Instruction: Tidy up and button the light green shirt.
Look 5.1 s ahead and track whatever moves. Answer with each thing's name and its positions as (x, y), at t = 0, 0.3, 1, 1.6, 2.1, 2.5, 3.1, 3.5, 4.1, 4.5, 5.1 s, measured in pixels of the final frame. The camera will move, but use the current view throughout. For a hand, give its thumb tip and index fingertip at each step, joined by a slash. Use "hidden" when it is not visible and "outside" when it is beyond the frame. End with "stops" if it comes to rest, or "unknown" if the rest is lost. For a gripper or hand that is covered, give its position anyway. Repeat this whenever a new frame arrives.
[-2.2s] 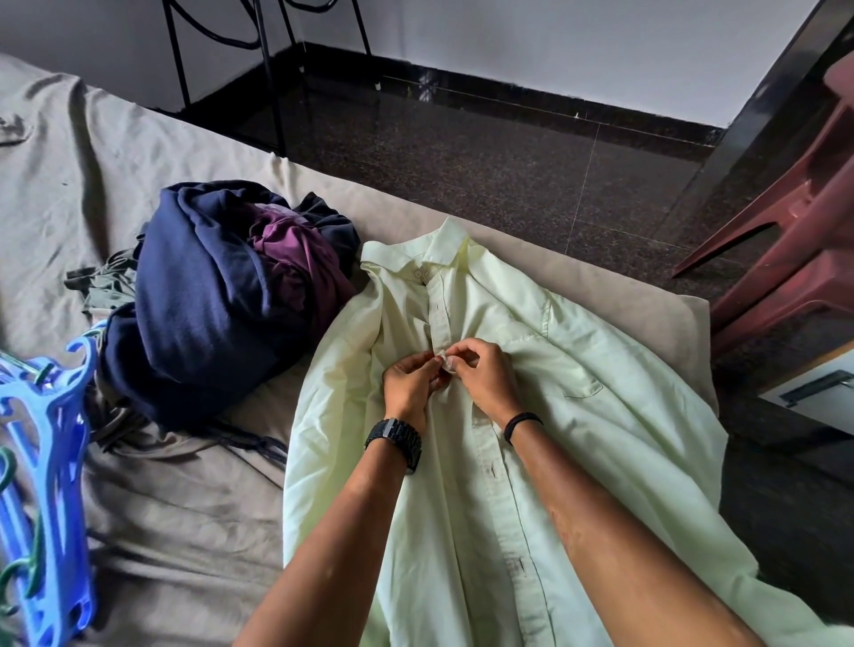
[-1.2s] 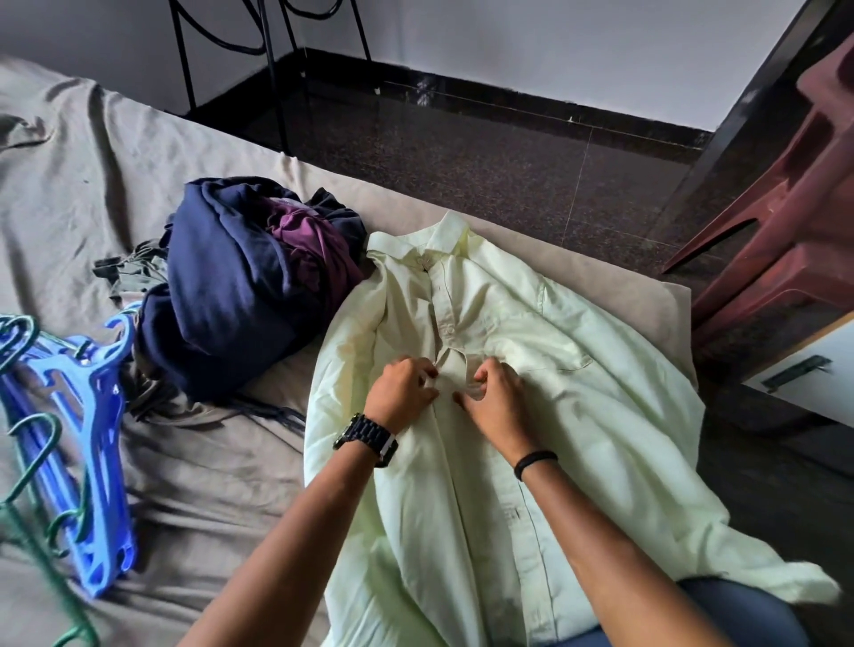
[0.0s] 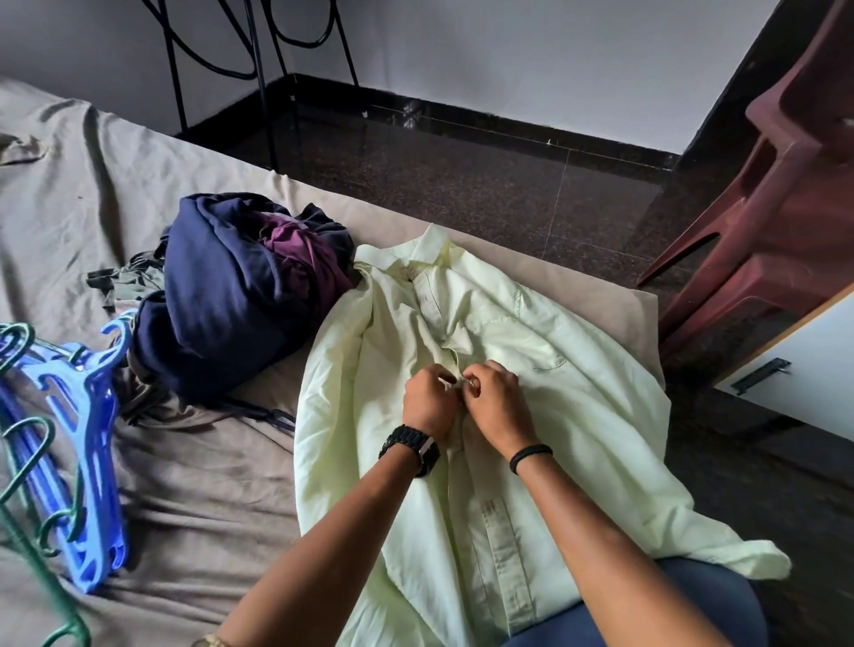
light green shirt: (478, 434) (474, 438) (474, 436) (476, 424) (478, 417) (480, 416) (479, 419) (478, 416) (479, 417) (476, 418) (478, 431)
left hand: (452, 385)/(453, 382) (444, 405)/(450, 396) (440, 398)/(440, 391) (428, 442)/(440, 435) (449, 453)/(446, 449) (459, 445)/(461, 460) (464, 447)/(467, 453) (463, 451)/(467, 456) (462, 442)/(465, 454) (458, 442)/(454, 432) (466, 518)/(472, 519)
right hand: (471, 383)/(464, 376) (456, 388)/(454, 390) (452, 386)/(459, 391) (453, 450)/(466, 446) (472, 445)/(473, 449) (475, 443)/(476, 445) (481, 443)/(471, 448) (471, 450)/(471, 452) (472, 448)/(473, 451) (482, 449)/(487, 444) (499, 513)/(497, 514)

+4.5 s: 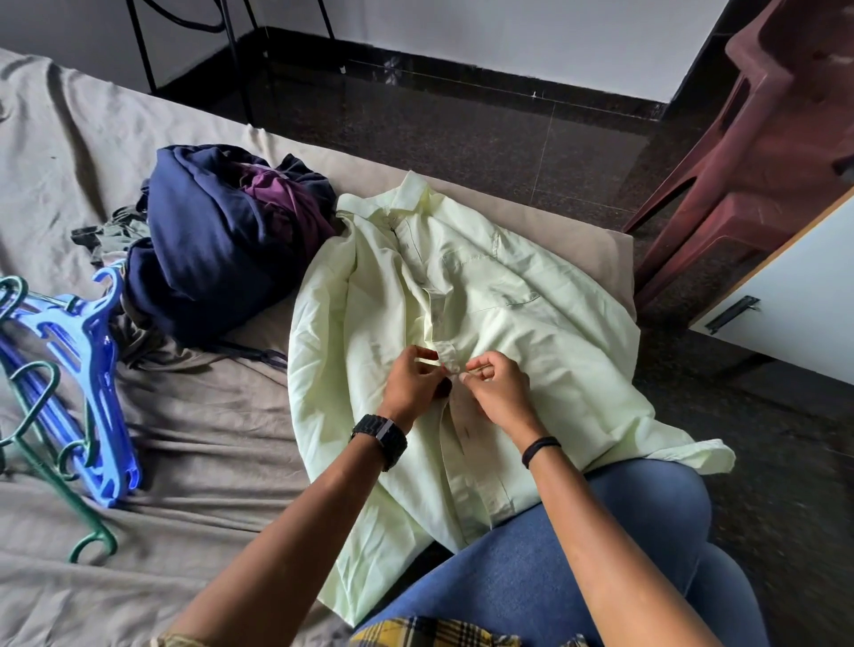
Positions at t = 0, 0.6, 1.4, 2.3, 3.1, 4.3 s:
left hand: (440, 370)/(436, 361) (449, 434)/(455, 435) (471, 432)/(472, 433) (470, 428)/(460, 422) (478, 487)/(465, 488) (498, 480)/(484, 479)
right hand: (462, 375)/(467, 370) (479, 428)/(477, 429) (476, 430)/(484, 414) (472, 430)/(483, 410) (504, 488)/(498, 478) (501, 500)/(492, 475)

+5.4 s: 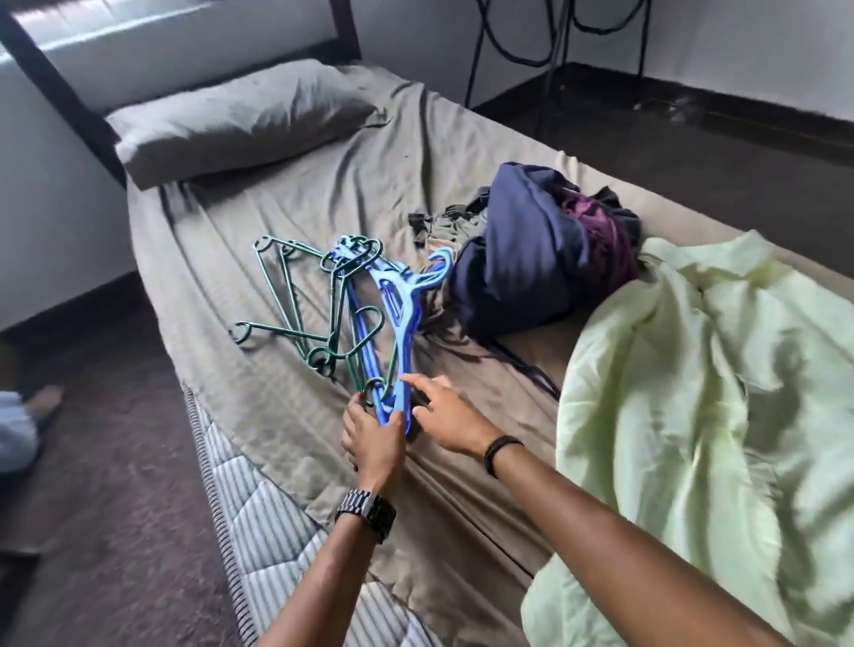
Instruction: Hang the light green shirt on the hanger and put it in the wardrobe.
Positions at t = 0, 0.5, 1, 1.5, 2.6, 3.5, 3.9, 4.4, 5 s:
light green shirt: (727, 447) (727, 447) (727, 447) (727, 447) (722, 403) (749, 417) (731, 403) (705, 416) (696, 402)
green plastic hanger: (324, 358) (345, 366) (591, 316) (837, 359) (842, 218) outside (745, 223) (688, 210) (735, 208)
left hand: (395, 410)/(361, 393) (404, 411)/(396, 402) (618, 395)/(628, 365) (733, 319)/(723, 333) (660, 255)/(667, 251) (710, 264)/(714, 239) (700, 225)/(696, 226) (654, 207)/(641, 218) (695, 194)/(662, 221)
right hand: (420, 411)/(401, 378) (403, 396)/(400, 401) (655, 348)/(640, 333) outside outside outside (771, 189)/(773, 217) (698, 278)/(696, 269) (821, 272)/(820, 252)

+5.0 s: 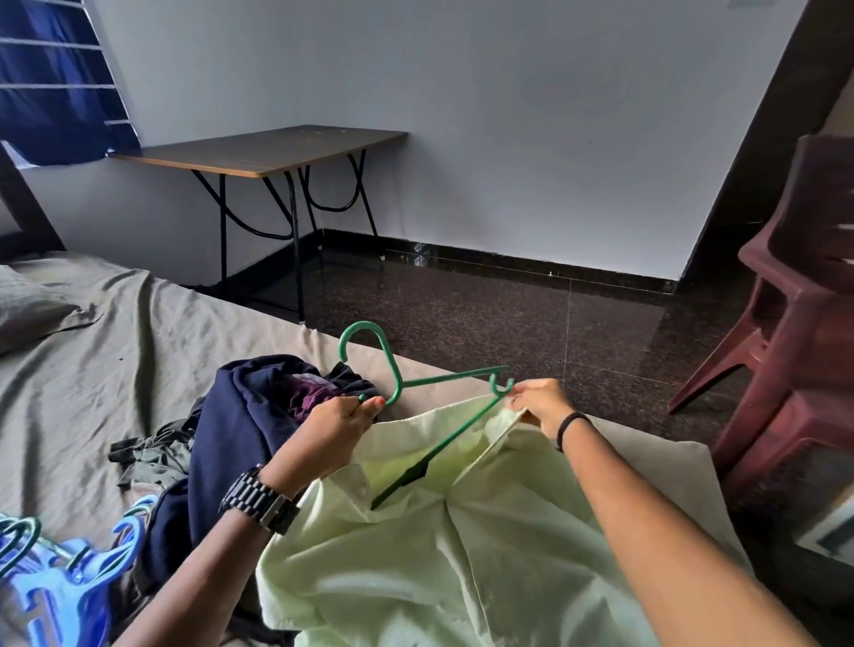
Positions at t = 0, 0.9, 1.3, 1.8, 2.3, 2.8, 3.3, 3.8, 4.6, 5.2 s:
light green shirt: (474, 567) (491, 556) (503, 554) (599, 573) outside hidden hidden hidden hidden hidden
green plastic hanger: (400, 420) (439, 414) (455, 398) (557, 309) outside hidden hidden hidden hidden hidden
left hand: (381, 395)/(359, 430) (420, 387)/(399, 413) (435, 367)/(421, 399) (527, 254)/(518, 295) unknown
right hand: (508, 412)/(500, 398) (542, 357)/(527, 363) (554, 328)/(538, 341) (649, 324)/(644, 283) outside unknown

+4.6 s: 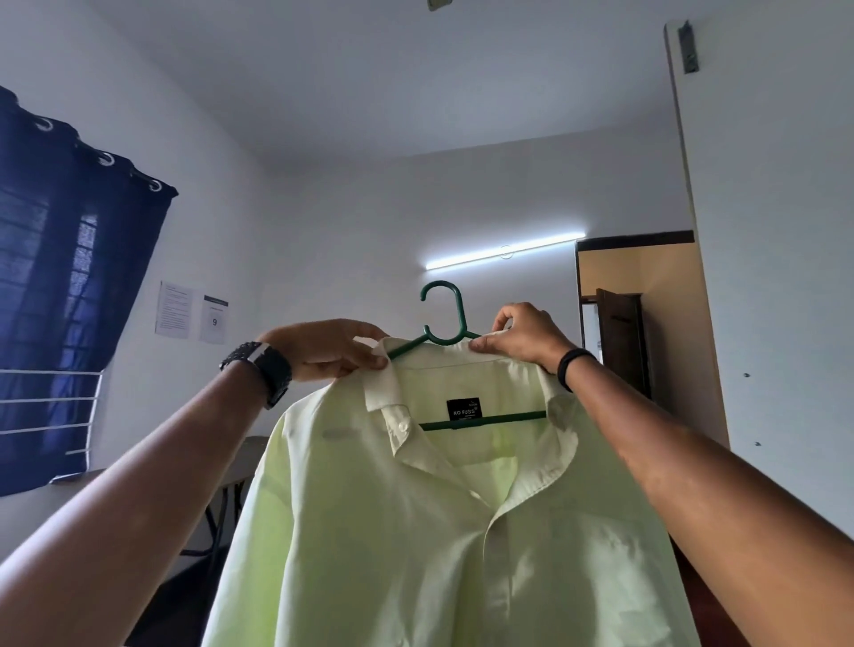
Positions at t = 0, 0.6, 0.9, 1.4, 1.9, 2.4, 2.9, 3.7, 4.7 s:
light green shirt: (480, 560) (465, 538) (427, 522) (435, 388) outside outside outside outside outside
green plastic hanger: (451, 374) (457, 353) (421, 324) (412, 165) (396, 629) outside outside stops
left hand: (382, 365)/(395, 353) (396, 323)/(379, 321) (360, 292)/(331, 289) (347, 135)/(314, 165) (350, 611)/(311, 632) outside outside outside outside
right hand: (466, 345)/(494, 338) (475, 309)/(484, 318) (516, 333)/(507, 335) (512, 128)/(532, 152) (480, 623)/(481, 626) outside outside outside outside

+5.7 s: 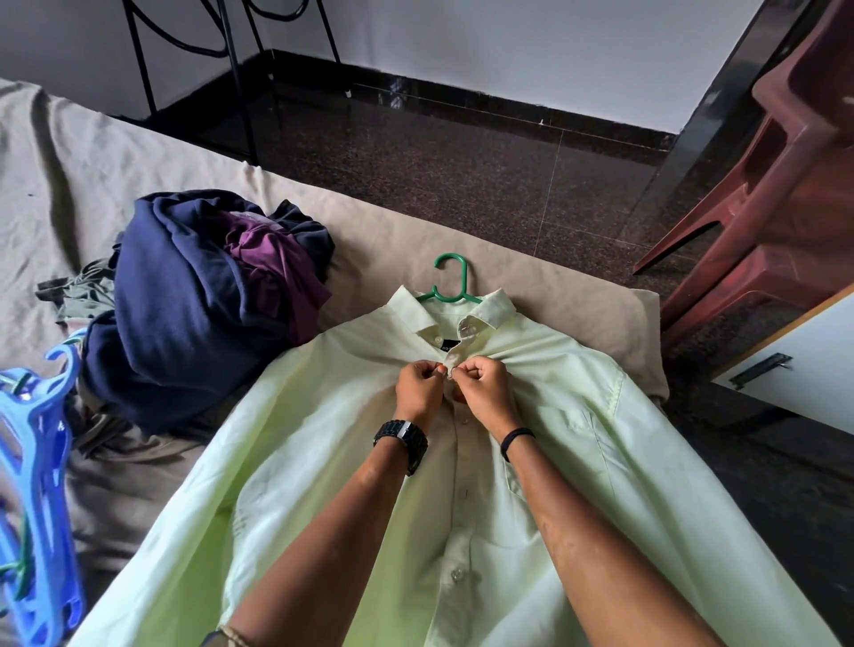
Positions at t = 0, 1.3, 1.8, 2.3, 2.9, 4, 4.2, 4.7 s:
light green shirt: (462, 507) (465, 471) stops
left hand: (439, 371)/(448, 378) (442, 317)/(446, 318) (440, 333)/(446, 330) (448, 326)/(453, 332) (443, 332)/(450, 330) (442, 343)/(452, 332) (445, 336)/(449, 331) (443, 340)/(445, 334)
right hand: (453, 373)/(454, 378) (461, 325)/(459, 318) (453, 332)/(451, 325) (448, 323)/(450, 330) (454, 328)/(451, 326) (453, 335)/(454, 333) (454, 338)/(457, 336) (450, 334)/(452, 340)

